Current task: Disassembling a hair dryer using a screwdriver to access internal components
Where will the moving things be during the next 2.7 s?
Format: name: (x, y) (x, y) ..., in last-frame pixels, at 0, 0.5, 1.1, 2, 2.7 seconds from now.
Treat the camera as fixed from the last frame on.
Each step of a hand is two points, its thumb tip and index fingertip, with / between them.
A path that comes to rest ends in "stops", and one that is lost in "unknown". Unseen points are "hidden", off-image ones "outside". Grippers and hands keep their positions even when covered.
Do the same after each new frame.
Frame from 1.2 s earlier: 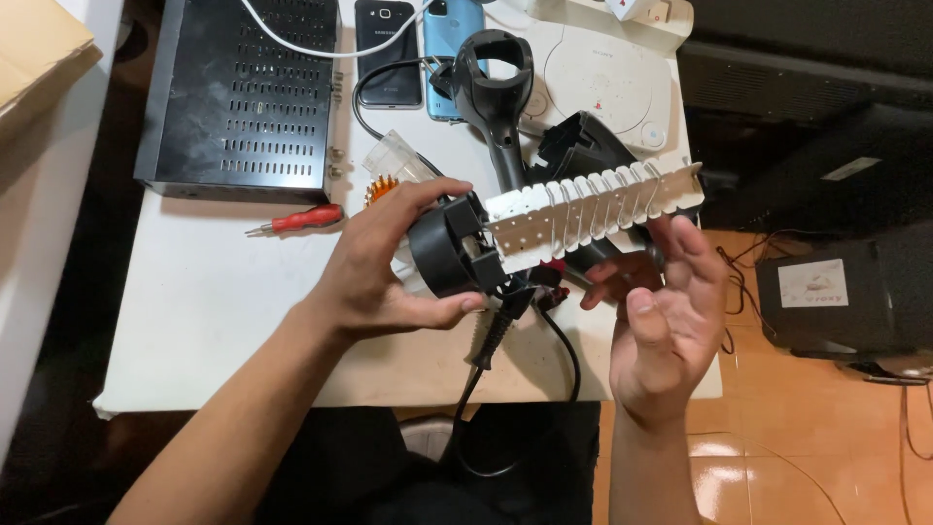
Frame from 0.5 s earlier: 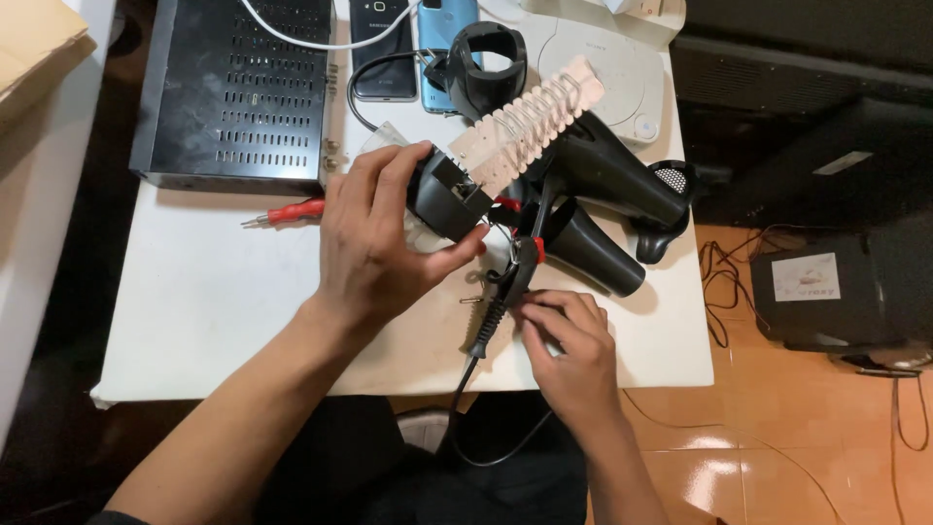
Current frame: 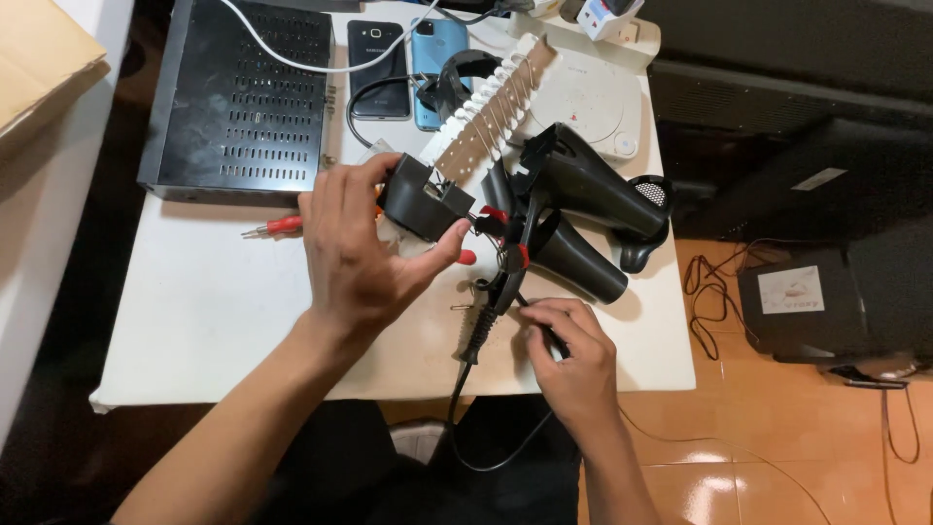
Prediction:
heating element with black fan motor base: (466, 146) (467, 206) (459, 201) stops
black hair dryer barrel and handle shell: (579, 181) (579, 181) (579, 181) (568, 179) (564, 166)
black power cord with ribbed strain relief: (477, 338) (494, 351) (498, 345) (489, 334) (469, 334)
left hand: (464, 221)/(397, 163) (471, 268)/(411, 221) (467, 293)/(459, 276) (494, 334)/(493, 295) (482, 327)/(475, 297)
right hand: (535, 327)/(521, 311) (537, 321)/(540, 307) (583, 296)/(589, 270) (507, 298)/(524, 272) (515, 293)/(534, 268)

